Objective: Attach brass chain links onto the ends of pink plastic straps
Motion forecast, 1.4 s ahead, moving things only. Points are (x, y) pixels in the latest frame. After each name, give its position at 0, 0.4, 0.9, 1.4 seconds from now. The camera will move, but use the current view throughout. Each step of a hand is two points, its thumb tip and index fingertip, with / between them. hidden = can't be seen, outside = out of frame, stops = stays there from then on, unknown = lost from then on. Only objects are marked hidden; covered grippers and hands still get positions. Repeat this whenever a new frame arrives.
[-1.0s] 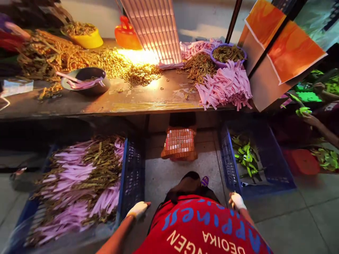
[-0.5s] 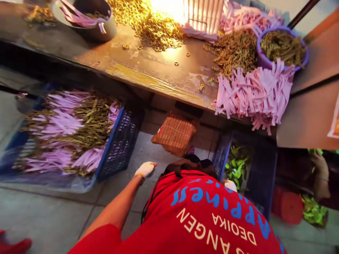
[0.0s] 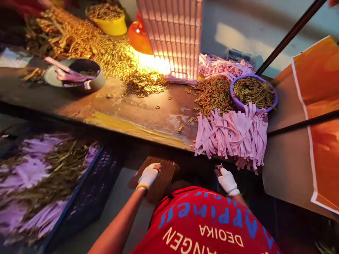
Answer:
bunch of pink plastic straps: (249, 134) (249, 134) (245, 130) (242, 130)
left hand: (165, 162)/(164, 162) (196, 135)/(195, 134) (200, 131)/(199, 130) (194, 134)/(198, 131)
right hand: (216, 172)/(215, 168) (241, 134)/(252, 133) (233, 133)/(246, 131) (230, 137)/(241, 136)

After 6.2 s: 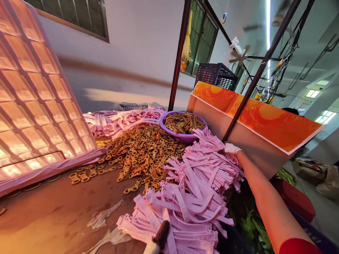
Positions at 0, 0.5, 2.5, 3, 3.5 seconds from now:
bunch of pink plastic straps: hidden (181, 219) (185, 219) (172, 238) outside
bunch of pink plastic straps: (213, 154) (217, 150) (208, 168) stops
right hand: (220, 149)/(224, 148) (214, 147)/(220, 142) (185, 190)/(197, 183) (171, 208)/(180, 197) (176, 199)/(184, 196)

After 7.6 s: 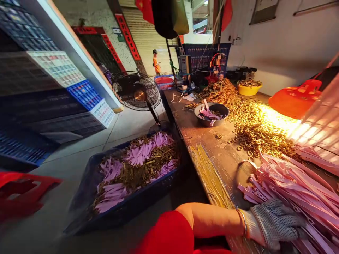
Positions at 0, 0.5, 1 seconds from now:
bunch of pink plastic straps: (297, 192) (298, 195) (305, 204)
left hand: (283, 240)/(307, 233) (272, 225)/(312, 233) (273, 228)/(314, 239)

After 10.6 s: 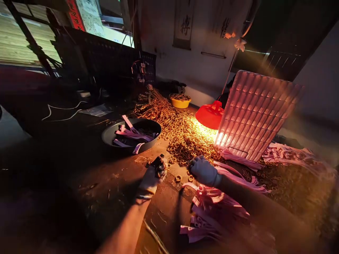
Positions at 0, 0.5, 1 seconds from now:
handful of brass rings: (160, 167) (158, 166) (169, 165)
left hand: (163, 156)/(162, 158) (156, 157)/(159, 157) (167, 157)/(171, 155)
right hand: (194, 172)/(191, 174) (193, 144)/(191, 143) (191, 149)/(191, 150)

